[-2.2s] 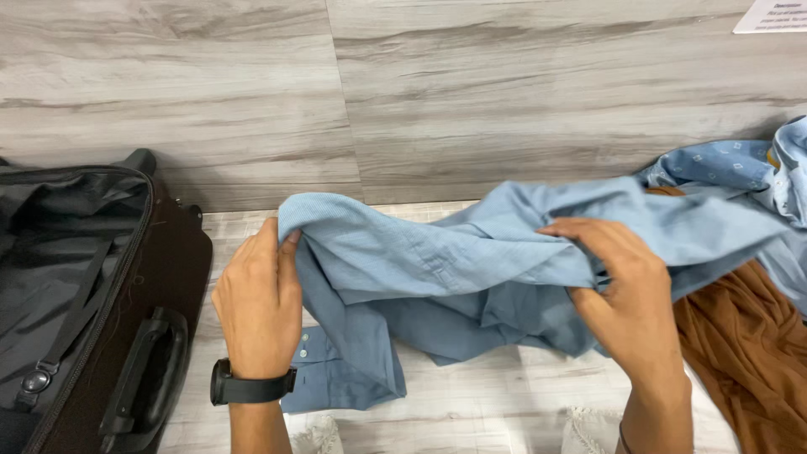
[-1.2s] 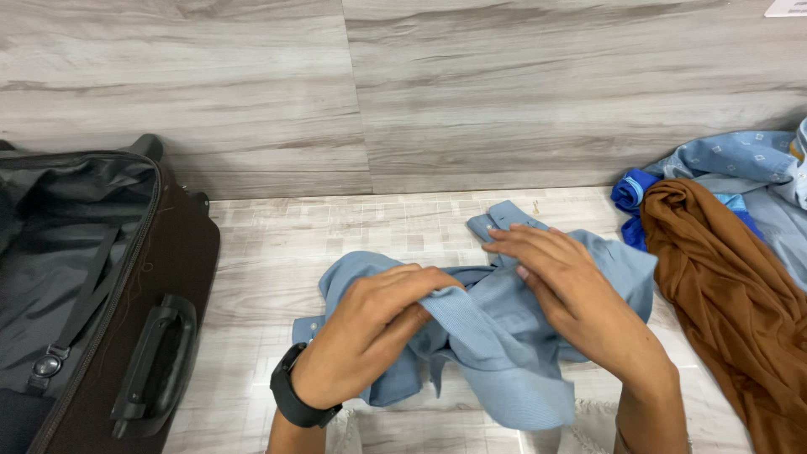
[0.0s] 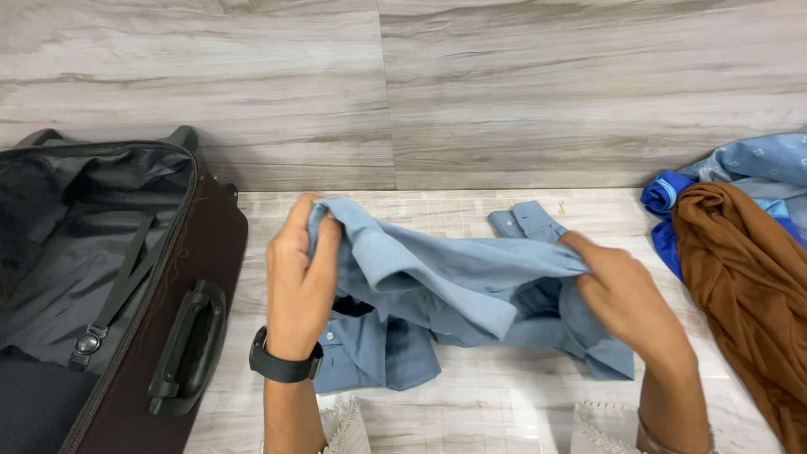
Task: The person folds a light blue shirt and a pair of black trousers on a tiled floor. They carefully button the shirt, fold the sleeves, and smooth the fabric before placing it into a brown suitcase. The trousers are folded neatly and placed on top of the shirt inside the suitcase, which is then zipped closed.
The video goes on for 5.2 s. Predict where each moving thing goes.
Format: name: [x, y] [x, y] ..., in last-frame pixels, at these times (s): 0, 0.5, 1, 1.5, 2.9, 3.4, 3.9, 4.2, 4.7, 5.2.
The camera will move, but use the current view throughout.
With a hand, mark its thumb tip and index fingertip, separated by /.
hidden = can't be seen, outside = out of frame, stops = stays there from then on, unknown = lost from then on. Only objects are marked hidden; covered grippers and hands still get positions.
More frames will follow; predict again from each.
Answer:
light blue button-up shirt: [460, 290] [510, 304] [533, 285] [508, 277] [531, 259] [563, 264] [620, 297] [620, 357] [511, 314] [500, 318]
left hand: [337, 215]/[345, 221] [376, 285]/[402, 255] [425, 264]/[414, 241] [384, 240]/[394, 212] [378, 223]/[371, 196] [403, 229]/[402, 192] [462, 281]/[477, 244] [447, 355]/[459, 336] [381, 231]/[345, 202] [471, 278]/[451, 241]
right hand: [589, 281]/[560, 244] [621, 295]/[623, 249] [667, 225]/[646, 209] [614, 287]/[624, 228] [664, 256]/[674, 218] [689, 233]/[723, 208] [697, 237]/[748, 202] [603, 256]/[642, 217] [617, 279]/[670, 234] [523, 269]/[540, 229]

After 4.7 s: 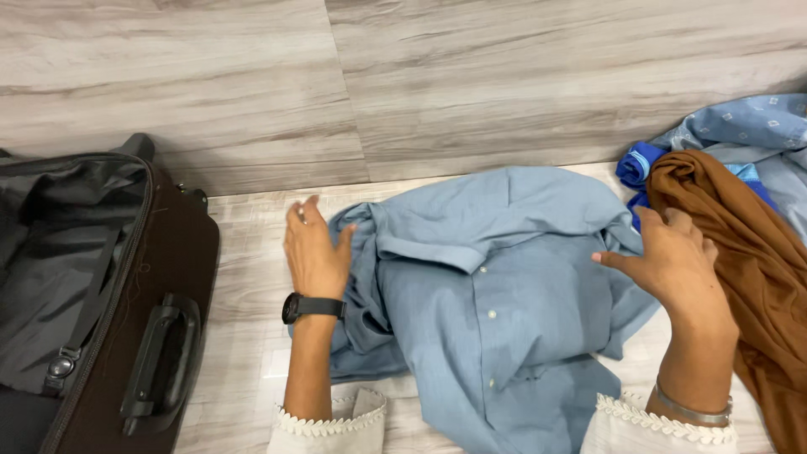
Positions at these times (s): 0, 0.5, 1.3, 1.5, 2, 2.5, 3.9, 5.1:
light blue button-up shirt: [492, 296] [481, 301] [456, 413] [434, 361] [453, 351] [456, 363] [457, 377] [459, 374]
left hand: [353, 222]/[312, 195] [451, 262]/[428, 227] [370, 343]/[382, 315] [338, 178]/[305, 137] [412, 275]/[405, 244] [405, 297]/[402, 288] [421, 317]/[417, 322] [420, 320]/[412, 296]
right hand: [595, 254]/[645, 204] [502, 249]/[517, 207] [510, 337]/[524, 336] [540, 181]/[555, 146] [433, 290]/[444, 250] [443, 309]/[442, 282] [436, 313]/[437, 306] [429, 330]/[437, 307]

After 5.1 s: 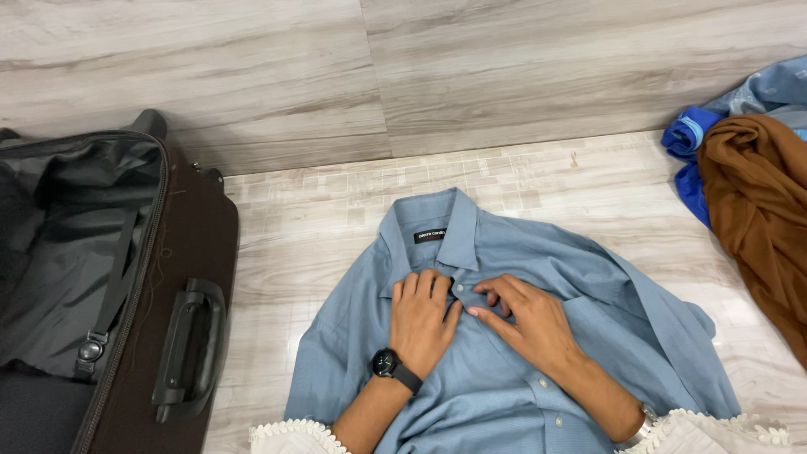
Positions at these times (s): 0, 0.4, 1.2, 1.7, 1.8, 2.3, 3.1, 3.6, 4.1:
light blue button-up shirt: [504, 359] [504, 363] [506, 355] [483, 339] [477, 333] [506, 320] [497, 320] [497, 317] [469, 314]
left hand: [459, 303]/[449, 277] [468, 314]/[474, 282] [486, 318]/[485, 298] [446, 280]/[426, 252] [437, 276]/[417, 250] [437, 272]/[416, 248] [457, 288]/[443, 265] [464, 308]/[473, 296] [403, 260]/[400, 238]
right hand: [471, 314]/[478, 289] [468, 317]/[482, 294] [503, 278]/[506, 278] [509, 314]/[517, 284] [530, 335]/[539, 288] [554, 230]/[557, 204] [463, 278]/[466, 272] [489, 251]/[493, 253] [502, 277]/[503, 265]

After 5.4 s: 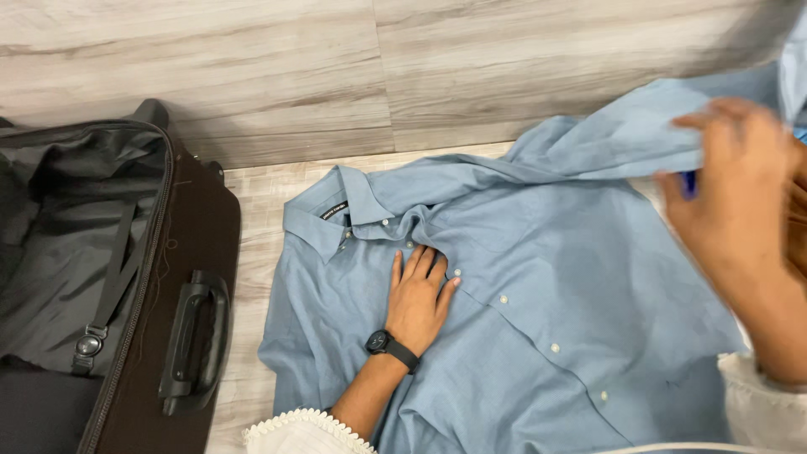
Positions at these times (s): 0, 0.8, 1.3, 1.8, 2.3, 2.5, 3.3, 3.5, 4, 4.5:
light blue button-up shirt: [511, 303] [517, 279] [513, 287] [512, 277] [508, 274] [506, 275] [504, 280] [505, 280] [506, 275] [404, 260]
left hand: [455, 280]/[445, 261] [452, 273]/[444, 268] [459, 287]/[466, 280] [457, 272]/[462, 261] [492, 286]/[475, 272] [495, 286]/[476, 275] [490, 291]/[487, 286] [492, 293]/[492, 289] [520, 319]/[524, 286] [383, 245]/[367, 214]
right hand: [662, 179]/[681, 134] [462, 271]/[465, 269] [505, 237]/[507, 242] [475, 302]/[486, 274] [491, 283]/[486, 272] [494, 279]/[492, 270] [494, 277]/[494, 271] [498, 275]/[497, 270] [538, 255]/[538, 255] [517, 318]/[511, 270]

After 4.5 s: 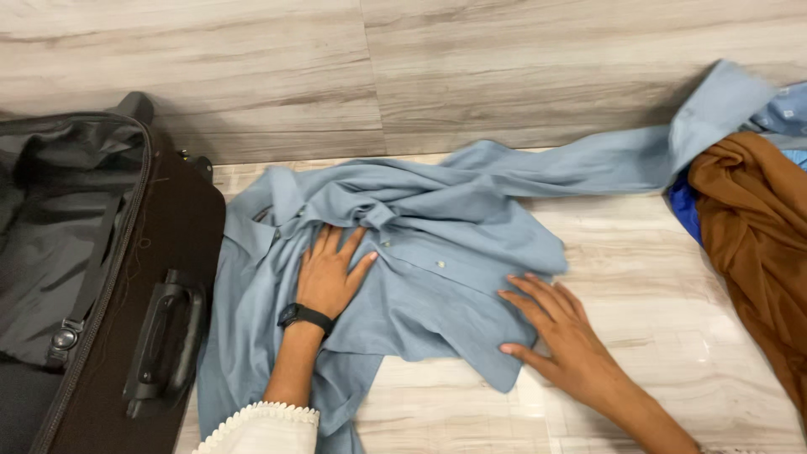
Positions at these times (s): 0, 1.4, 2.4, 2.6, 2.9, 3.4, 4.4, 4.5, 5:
light blue button-up shirt: [397, 271] [416, 283] [420, 280] [422, 280] [418, 281] [412, 283] [502, 297] [505, 298] [542, 302]
left hand: [376, 255]/[363, 222] [440, 301]/[433, 291] [440, 325]/[456, 309] [448, 323]/[461, 305] [479, 321]/[473, 302] [484, 324]/[484, 322] [323, 244]/[284, 218] [342, 234]/[326, 214] [473, 176]/[536, 148]
right hand: [506, 343]/[504, 293] [449, 301]/[455, 295] [504, 295]/[510, 282] [486, 326]/[500, 304] [494, 305]/[500, 296] [495, 301]/[499, 295] unknown

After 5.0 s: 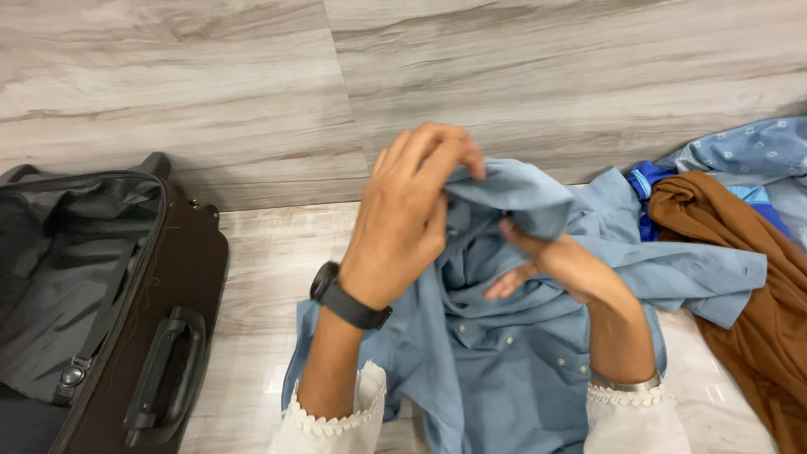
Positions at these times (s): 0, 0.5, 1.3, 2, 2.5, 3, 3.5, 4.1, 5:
light blue button-up shirt: [504, 309] [500, 297] [456, 310] [490, 309] [477, 302] [430, 299] [370, 303] [631, 333] [792, 272]
left hand: [428, 204]/[468, 180] [370, 238]/[386, 220] [353, 264]/[351, 208] [440, 289]/[461, 211] [471, 291]/[435, 200] [348, 221]/[361, 199] [242, 207]/[282, 187] [467, 185]/[487, 186] [393, 286]/[387, 247]
right hand: [514, 236]/[503, 219] [572, 248]/[544, 189] [573, 228]/[561, 194] [515, 313]/[501, 291] [471, 291]/[462, 224] [501, 229]/[505, 202] [487, 348]/[491, 318] outside/[758, 376] [496, 431]/[480, 373]

